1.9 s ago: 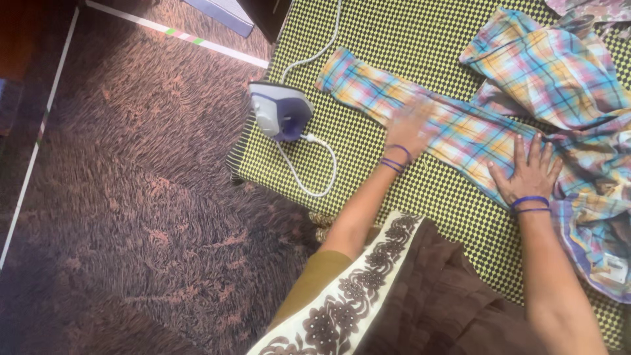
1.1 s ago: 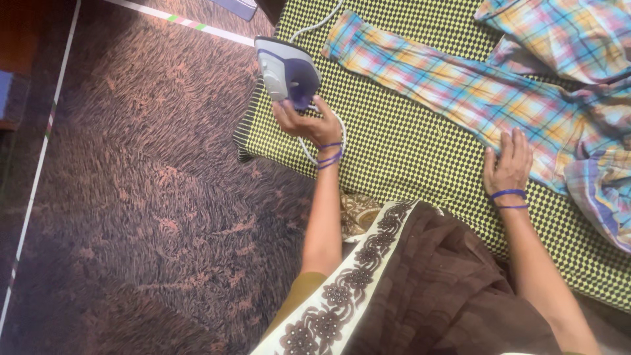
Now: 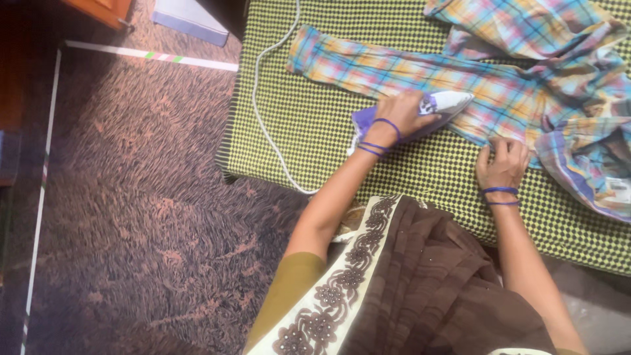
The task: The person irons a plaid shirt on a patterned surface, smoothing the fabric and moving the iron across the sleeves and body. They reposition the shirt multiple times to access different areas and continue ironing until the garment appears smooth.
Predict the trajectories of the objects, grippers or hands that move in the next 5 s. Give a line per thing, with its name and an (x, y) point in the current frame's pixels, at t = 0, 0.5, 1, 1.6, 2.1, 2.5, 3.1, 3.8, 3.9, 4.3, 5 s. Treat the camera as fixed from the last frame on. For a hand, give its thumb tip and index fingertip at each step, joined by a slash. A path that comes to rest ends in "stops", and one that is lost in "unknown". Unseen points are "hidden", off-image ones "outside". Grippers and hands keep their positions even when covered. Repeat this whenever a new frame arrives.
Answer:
purple and white steam iron: (412, 115) (416, 85) (446, 119) (467, 137) (482, 111) (492, 138) (488, 150) (493, 143) (490, 154) (491, 115) (491, 124)
left hand: (437, 117)/(420, 101) (457, 75)/(440, 63) (496, 114)/(477, 99) (522, 120)/(496, 112) (523, 79)/(500, 83) (532, 110)/(510, 109) (525, 125)/(503, 125) (532, 117)/(508, 117) (533, 132)/(504, 130) (529, 86)/(510, 88) (543, 89)/(511, 100)
right hand: (485, 147)/(490, 144) (497, 155)/(502, 153) (507, 156)/(510, 159) (530, 150)/(554, 129) (530, 173)/(549, 135) (548, 163)/(554, 133) (545, 167)/(552, 136) (542, 173)/(548, 135) (543, 173)/(545, 136) (545, 174)/(543, 139) (551, 128)/(542, 125)

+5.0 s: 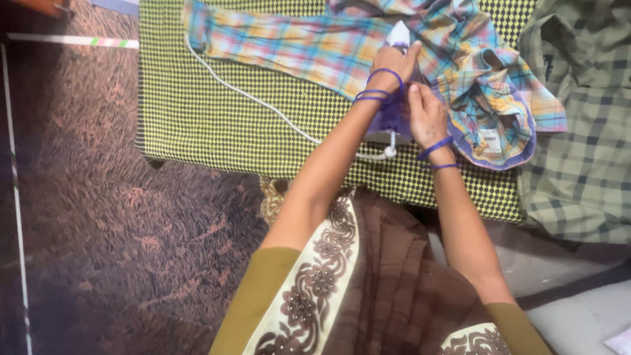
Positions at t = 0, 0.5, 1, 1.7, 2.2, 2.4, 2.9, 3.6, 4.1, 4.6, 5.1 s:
purple and white steam iron: (395, 84) (381, 98) (362, 115) (363, 29) (351, 64) (349, 50) (347, 51) (344, 39) (340, 81) (322, 33) (310, 69)
multicoloured plaid shirt: (440, 57) (440, 57) (415, 73) (429, 48) (402, 61) (406, 58) (412, 57) (419, 55) (396, 55) (376, 31) (357, 32)
left hand: (418, 45)/(399, 58) (328, 40)/(320, 42) outside (330, 6)/outside (325, 15)/(321, 3) (325, 13)/(321, 5) (322, 19)/(314, 4) outside/(310, 0) (295, 7)/outside (240, 1)/outside (200, 1)/outside
right hand: (411, 88)/(412, 84) (378, 98)/(402, 82) (360, 114)/(386, 95) (367, 31)/(387, 14) (349, 59)/(369, 54) (350, 41)/(369, 48) (346, 38)/(367, 46) (345, 21)/(368, 26) (339, 70)/(361, 67) (318, 15)/(343, 19) (305, 60)/(328, 56)

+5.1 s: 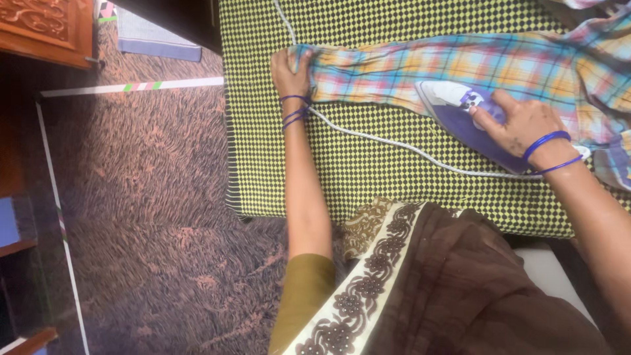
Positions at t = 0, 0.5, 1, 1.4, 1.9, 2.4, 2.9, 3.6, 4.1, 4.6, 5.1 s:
purple and white steam iron: (473, 120) (447, 82) (446, 109) (412, 69) (423, 100) (404, 75) (435, 102) (457, 107) (461, 74) (456, 103) (422, 88)
multicoloured plaid shirt: (542, 74) (545, 76) (540, 74) (527, 68) (532, 74) (588, 89) outside (615, 82) stops
left hand: (309, 52)/(289, 50) (295, 37)/(285, 43) (298, 37)/(289, 43) (296, 37)/(287, 44) (294, 37)/(285, 46) (295, 40)/(285, 47) (290, 54)/(275, 54) (335, 73)/(323, 53) (355, 67)/(335, 44) (346, 89)/(332, 62) (343, 98)/(331, 74)
right hand: (475, 114)/(493, 102) (443, 69)/(464, 59) (443, 105)/(459, 83) (405, 58)/(426, 46) (417, 95)/(437, 83) (395, 72)/(409, 49) (418, 96)/(430, 68) (445, 99)/(461, 67) (451, 65)/(469, 44) (449, 95)/(468, 81) (414, 80)/(433, 68)

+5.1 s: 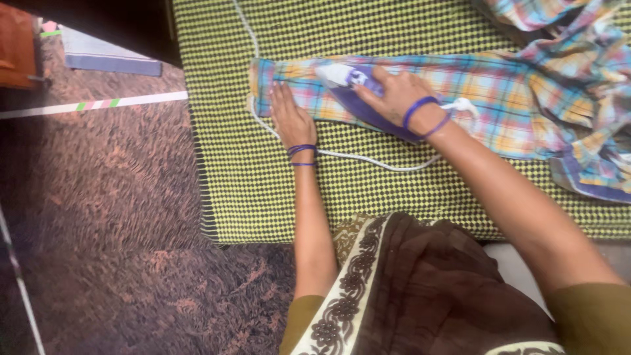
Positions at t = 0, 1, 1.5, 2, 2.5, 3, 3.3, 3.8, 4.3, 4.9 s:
purple and white steam iron: (367, 98) (345, 86) (357, 116) (313, 111) (321, 122) (282, 93) (309, 98) (313, 96) (316, 83) (350, 118)
multicoloured plaid shirt: (523, 97) (523, 97) (523, 97) (477, 96) (461, 98) (432, 99) (397, 91) (335, 82) stops
left hand: (296, 106)/(283, 83) (282, 104)/(268, 108) (266, 103)/(246, 99) (256, 102)/(250, 105) (252, 105)/(249, 111) (240, 108)/(233, 108) (239, 105)/(232, 104) (250, 82)/(243, 67) unknown
right hand: (359, 91)/(375, 78) (331, 75)/(350, 63) (349, 113)/(364, 94) (302, 107)/(317, 87) (313, 121)/(330, 103) (268, 88)/(288, 73) (298, 93)/(315, 75) (306, 93)/(325, 79) (302, 72)/(320, 61) (348, 123)/(366, 106)

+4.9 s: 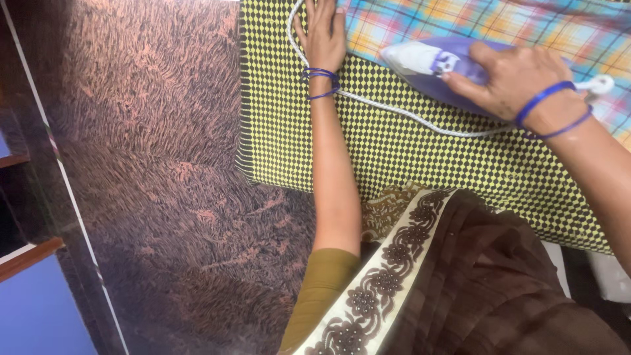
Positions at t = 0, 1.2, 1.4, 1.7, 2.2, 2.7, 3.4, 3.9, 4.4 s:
purple and white steam iron: (454, 74) (418, 51) (413, 51) (442, 67) (465, 49) (489, 32) (520, 58) (551, 66) (537, 97)
right hand: (453, 82)/(478, 59) (403, 54)/(433, 34) (397, 50)/(426, 28) (433, 60)/(465, 44) unknown

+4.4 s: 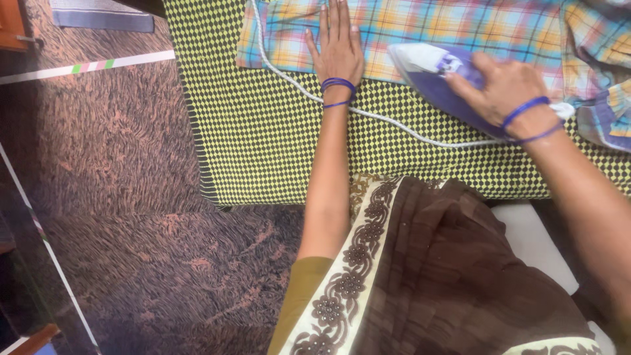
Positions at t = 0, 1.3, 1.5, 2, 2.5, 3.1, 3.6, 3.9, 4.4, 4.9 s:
purple and white steam iron: (452, 85) (533, 71) (539, 63) (544, 40) (544, 30) (529, 78) (526, 33) (504, 91) (504, 26) (469, 62)
left hand: (353, 28)/outside (351, 25)/outside (396, 24)/outside (434, 31)/outside (433, 34)/outside (432, 37)/(423, 1) (431, 39)/(421, 4) (418, 50)/(408, 17) (415, 49)/(407, 16) (392, 54)/(378, 24)
right hand: (453, 82)/(477, 67) (550, 49)/(568, 60) (561, 42)/(578, 53) (565, 16)/(579, 29) outside/(584, 4) (543, 57)/(560, 68) outside (510, 72)/(528, 80) outside/(530, 2) (471, 43)/(491, 45)

